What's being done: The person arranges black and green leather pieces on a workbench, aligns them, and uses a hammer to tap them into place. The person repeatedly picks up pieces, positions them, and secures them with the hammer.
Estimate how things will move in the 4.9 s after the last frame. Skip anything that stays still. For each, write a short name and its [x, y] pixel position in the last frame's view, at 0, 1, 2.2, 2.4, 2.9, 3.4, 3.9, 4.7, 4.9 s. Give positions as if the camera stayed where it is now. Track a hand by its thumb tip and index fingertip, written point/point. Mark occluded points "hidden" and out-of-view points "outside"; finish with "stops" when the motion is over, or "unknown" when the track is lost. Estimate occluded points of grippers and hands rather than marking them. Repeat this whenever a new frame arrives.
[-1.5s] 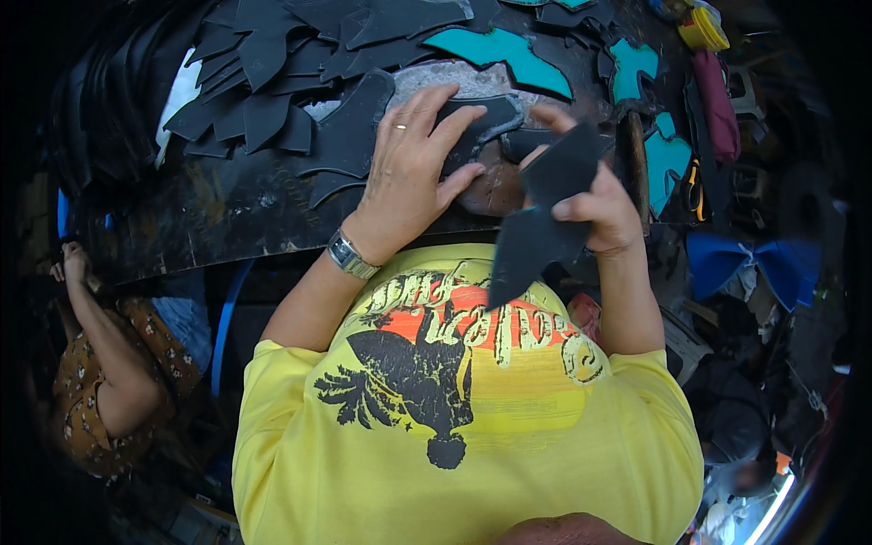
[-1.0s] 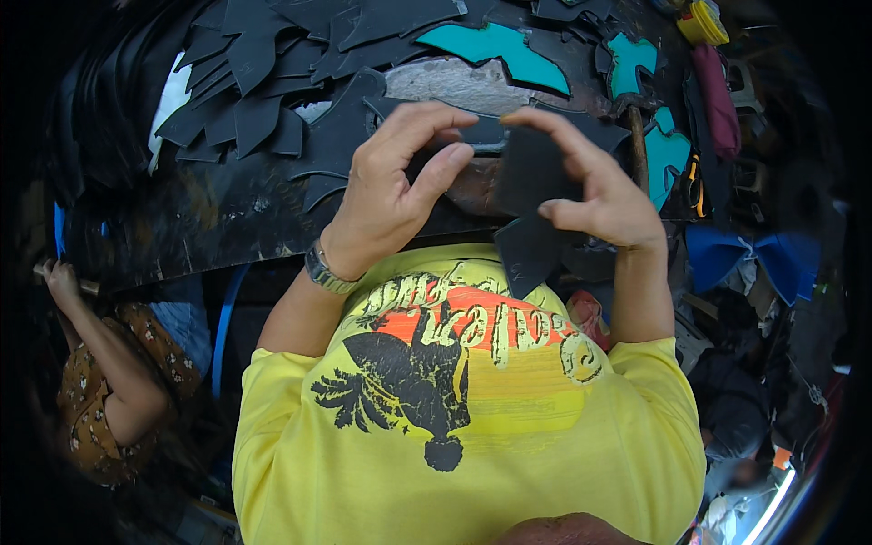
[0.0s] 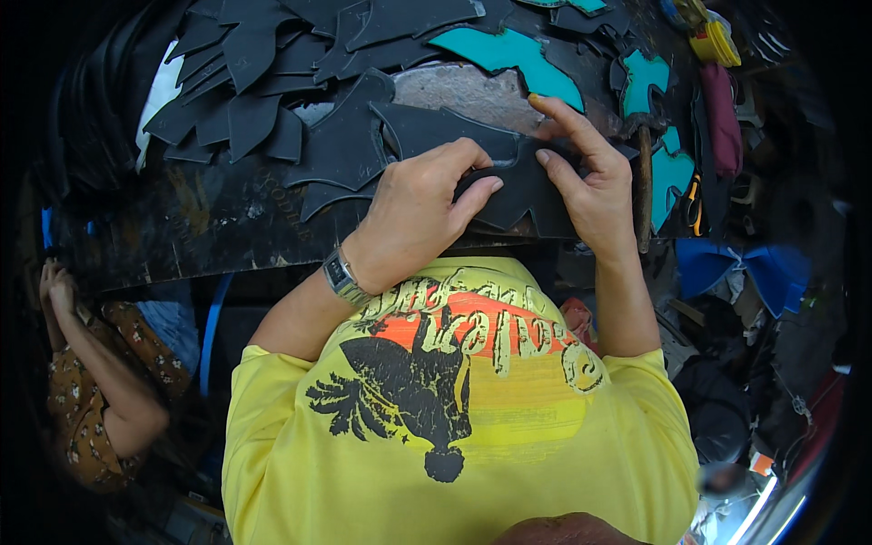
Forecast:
black wing-shaped leather piece: [518, 192] [518, 194] [517, 197] [516, 196] [506, 195] [495, 194] [489, 197] [470, 190] [477, 198]
black leather side panel: [439, 132] [439, 132] [438, 135] [439, 138] [425, 129] [416, 131] [442, 136] [443, 131] [450, 132]
left hand: [496, 184]/[482, 164] [497, 183]/[493, 155] [496, 197]/[496, 154] [487, 218]/[495, 167] [469, 204]/[453, 135] [468, 195]/[460, 128] [461, 176]/[456, 114] [435, 175]/[443, 134] [442, 188]/[438, 155]
right hand: [541, 158]/[537, 100] [535, 151]/[551, 91] [528, 171]/[528, 99] [528, 171]/[521, 97] [525, 173]/[515, 102] [508, 169]/[503, 88] [494, 201]/[488, 133] [486, 212]/[469, 179] [482, 220]/[469, 180]

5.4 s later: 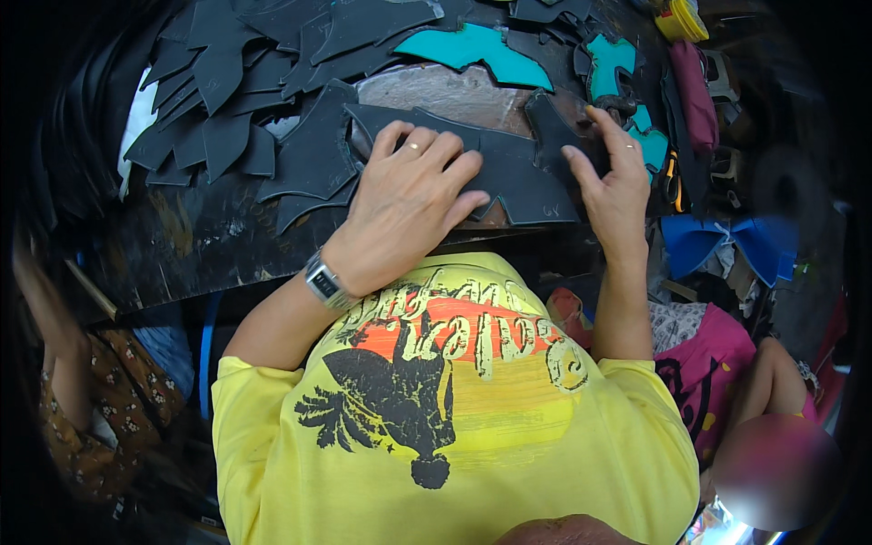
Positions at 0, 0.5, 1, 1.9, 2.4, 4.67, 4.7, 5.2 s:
black wing-shaped leather piece: [504, 181] [509, 182] [478, 253] [452, 201] [448, 204] [482, 195] stops
black leather side panel: [439, 129] [395, 145] hidden hidden hidden [387, 246] [387, 245] [395, 249]
black leather side panel: [555, 134] [554, 132] [519, 153] [497, 146] [494, 148] [552, 119] [554, 120] [549, 112]
left hand: [464, 196]/[474, 154] [493, 178]/[512, 128] [474, 224]/[470, 202] [430, 164]/[437, 149] [421, 167]/[433, 153] [500, 164]/[550, 75] [499, 161]/[553, 75] [481, 173]/[545, 137]
right hand: [569, 149]/[588, 111] [556, 156]/[572, 103] [535, 158]/[511, 114] [499, 178]/[521, 180] [495, 181]/[516, 185] [529, 174]/[544, 164] [531, 174]/[543, 163] [533, 183]/[531, 161]

